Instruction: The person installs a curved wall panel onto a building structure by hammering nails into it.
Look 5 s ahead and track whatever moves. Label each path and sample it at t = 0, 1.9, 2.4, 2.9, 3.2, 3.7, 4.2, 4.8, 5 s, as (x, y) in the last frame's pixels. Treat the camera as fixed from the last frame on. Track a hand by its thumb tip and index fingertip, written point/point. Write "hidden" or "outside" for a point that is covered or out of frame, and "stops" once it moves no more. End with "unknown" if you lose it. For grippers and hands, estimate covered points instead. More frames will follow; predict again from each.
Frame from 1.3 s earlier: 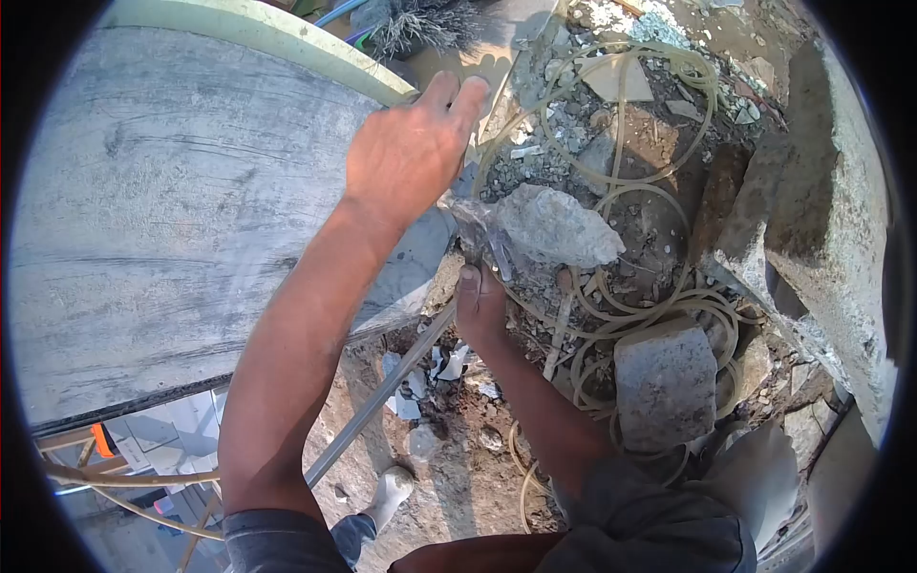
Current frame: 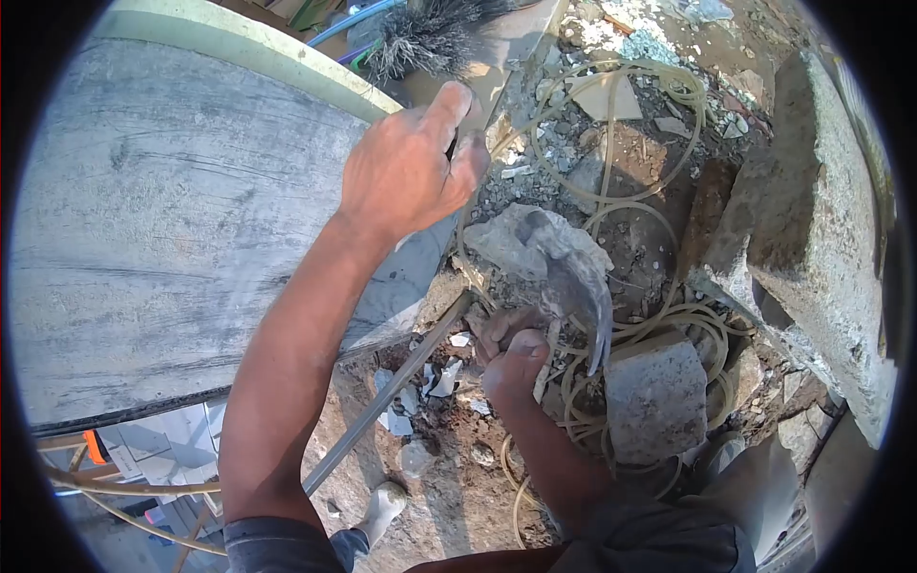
claw hammer: (552, 286) hidden hidden (575, 371) hidden hidden hidden hidden hidden

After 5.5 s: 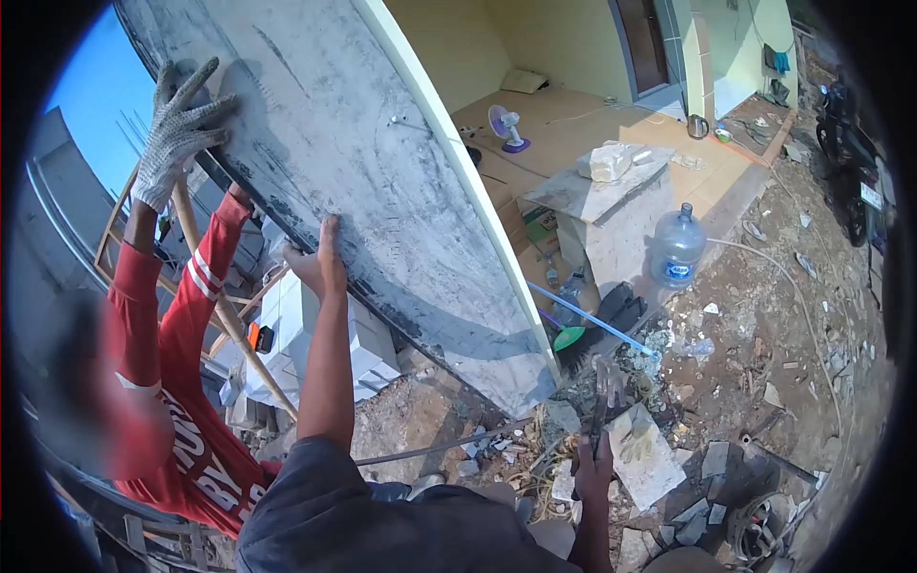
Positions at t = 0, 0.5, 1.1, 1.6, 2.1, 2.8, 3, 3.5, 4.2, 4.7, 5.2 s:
claw hammer: (599, 415) (756, 457) (677, 392) (721, 347) (585, 305) (472, 187) (585, 266) (613, 350) (477, 186) (477, 191) (478, 200)
left hand: (329, 217)/(299, 233) (345, 217)/(316, 225) (340, 219)/(308, 228) (333, 215)/(308, 224) (341, 219)/(298, 237) stops
right hand: (582, 439)/(581, 437) (599, 410)/(564, 313) (549, 361)/(534, 275) (562, 336)/(537, 257) (481, 292)/(499, 271) (475, 225)/(492, 225) (483, 264)/(495, 247) (479, 291)/(490, 248) (479, 230)/(498, 219) (477, 247)/(496, 248) (471, 249)/(488, 248)

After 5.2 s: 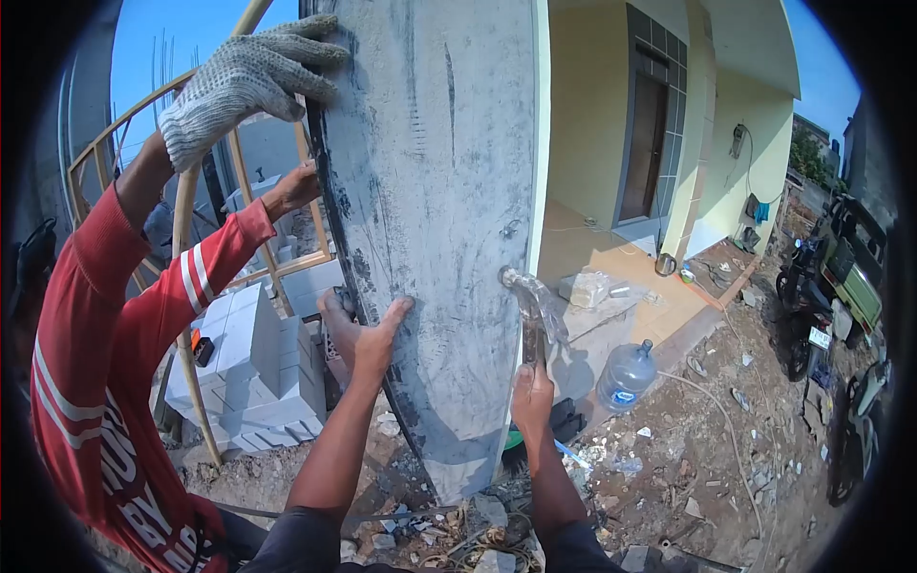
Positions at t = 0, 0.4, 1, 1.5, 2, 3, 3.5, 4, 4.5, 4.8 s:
claw hammer: (532, 324) (531, 289) (536, 324) (553, 327) (584, 351) hidden hidden hidden (559, 569) outside
small steel nail: hidden hidden hidden hidden hidden hidden (511, 72) (519, 193) (520, 287) (519, 328)
left hand: (404, 305)/(348, 292) (403, 311)/(352, 299) (403, 304)/(351, 295) (401, 303)/(348, 289) (402, 303)/(352, 288) (407, 489)/(412, 489) (517, 103)/(517, 87) unknown
right hand: (518, 368)/(523, 367) (533, 371)/(533, 356) (531, 364)/(528, 364) (538, 364)/(539, 368) (542, 370)/(535, 378) (578, 543)/(572, 554) (591, 531)/(585, 543) unknown

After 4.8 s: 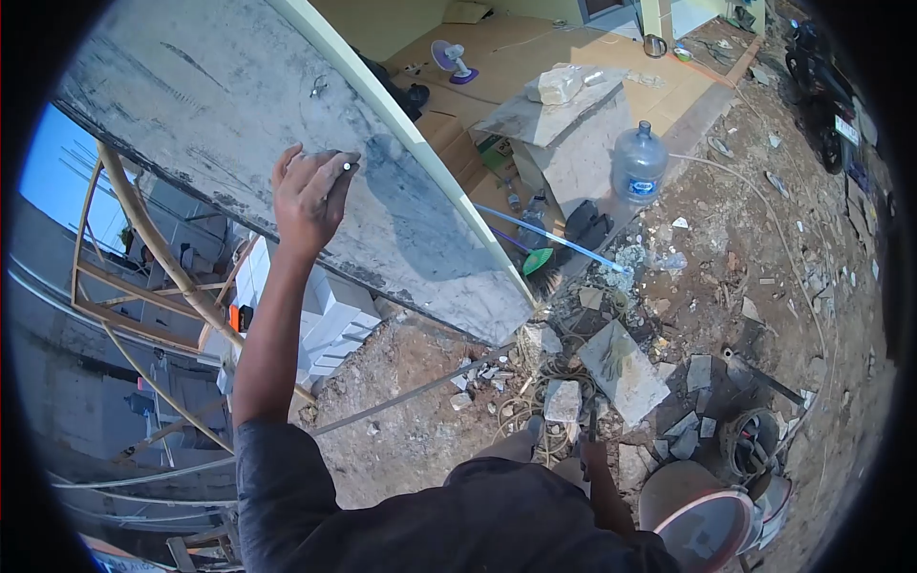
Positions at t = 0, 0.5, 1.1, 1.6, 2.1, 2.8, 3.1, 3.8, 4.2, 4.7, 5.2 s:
claw hammer: (592, 423) (609, 460) (562, 370) (546, 360) (554, 356) (552, 354) (548, 354) (545, 356) stops
small steel nail: (347, 166) (413, 219) (465, 249) (473, 259) (482, 270) (483, 271) (484, 271) (507, 303) stops
left hand: (341, 161)/(346, 149) (403, 223)/(413, 211) (461, 249)/(466, 246) (471, 262)/(472, 261) (479, 271)/(482, 270) (480, 272)/(483, 271) (481, 272)/(483, 272) (501, 305)/(506, 302) stops
right hand: (580, 434)/(581, 452) (595, 473)/(597, 491) (553, 389)/(560, 391) (540, 381)/(544, 378) (548, 371)/(550, 374) (546, 368)/(548, 372) (542, 369)/(544, 372) (537, 370)/(540, 374) stops

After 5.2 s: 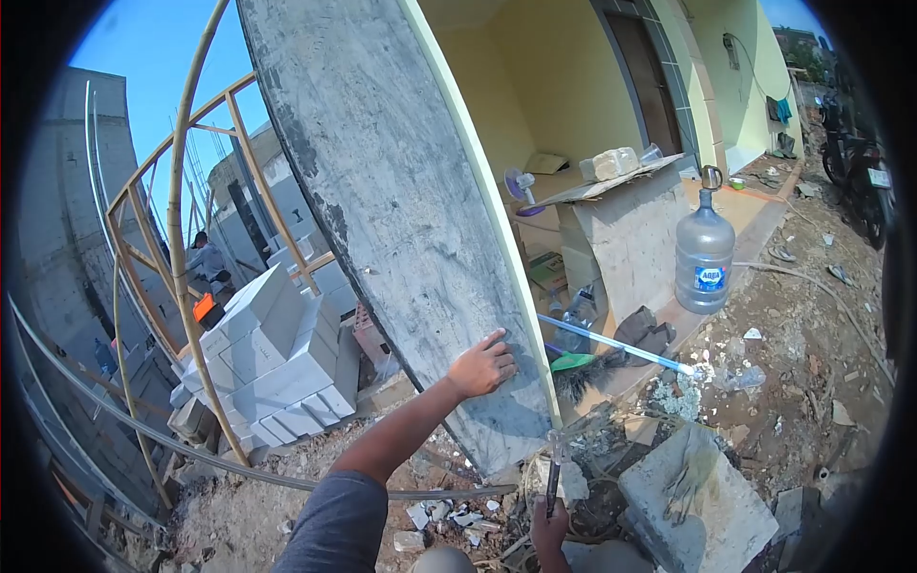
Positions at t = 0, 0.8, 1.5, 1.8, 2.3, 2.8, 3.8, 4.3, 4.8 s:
claw hammer: (553, 480) (571, 484) (568, 486) (568, 487) (567, 494) (567, 484) stops
small steel nail: (513, 372) (513, 358) (515, 359) (516, 368) (506, 326) (452, 194) (454, 201) (464, 222) (464, 220)
left hand: (505, 379)/(513, 371) (507, 363)/(512, 356) (508, 363)/(511, 356) (509, 368)/(515, 361) (497, 333)/(503, 326) (451, 201)/(450, 192) (454, 208)/(455, 201) (461, 228)/(462, 220) (458, 228)/(461, 221)
right hand: (540, 499)/(540, 509) (551, 504)/(551, 514) (549, 503)/(550, 515) (549, 504)/(550, 517) (548, 512)/(551, 526) (549, 503)/(552, 518) (555, 504)/(557, 511) (547, 507)/(556, 520) (556, 504)/(557, 512)

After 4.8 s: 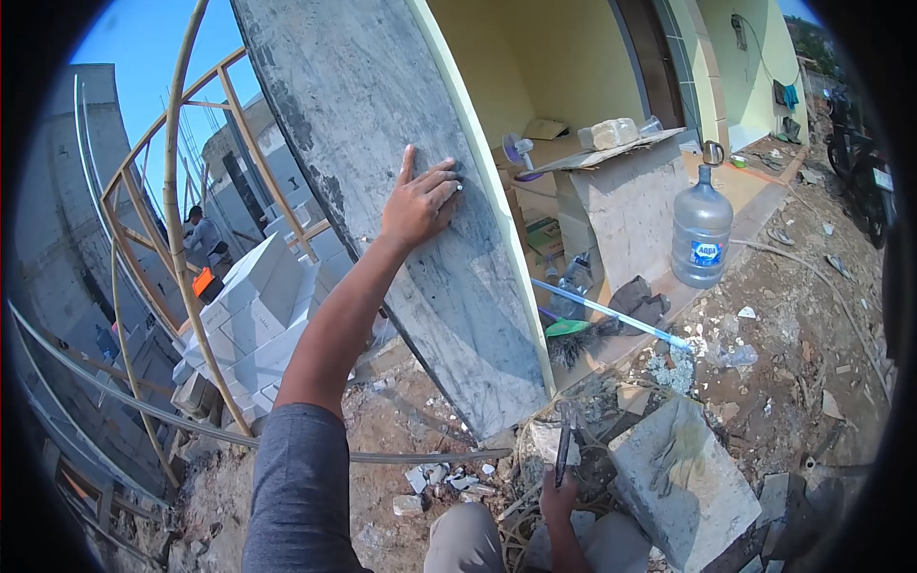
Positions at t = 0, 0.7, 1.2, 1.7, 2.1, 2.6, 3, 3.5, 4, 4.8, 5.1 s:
claw hammer: (563, 447) (543, 316) (487, 240) (505, 245) (639, 325) (590, 265) (536, 230) (570, 245) (634, 253) (499, 239) (681, 317)
left hand: (453, 196)/(455, 189) (451, 199)/(454, 193) (451, 202)/(454, 193) (451, 200)/(455, 193) (441, 222)/(423, 130) unknown
right hand: (548, 469)/(548, 477) (543, 371)/(539, 371) (499, 287)/(506, 295) (511, 292)/(511, 302) (559, 353)/(539, 329) (540, 314)/(525, 304) (515, 275)/(512, 273) (541, 308)/(530, 302) (574, 302)/(554, 286) (535, 290)/(527, 291) (617, 321)/(576, 263)

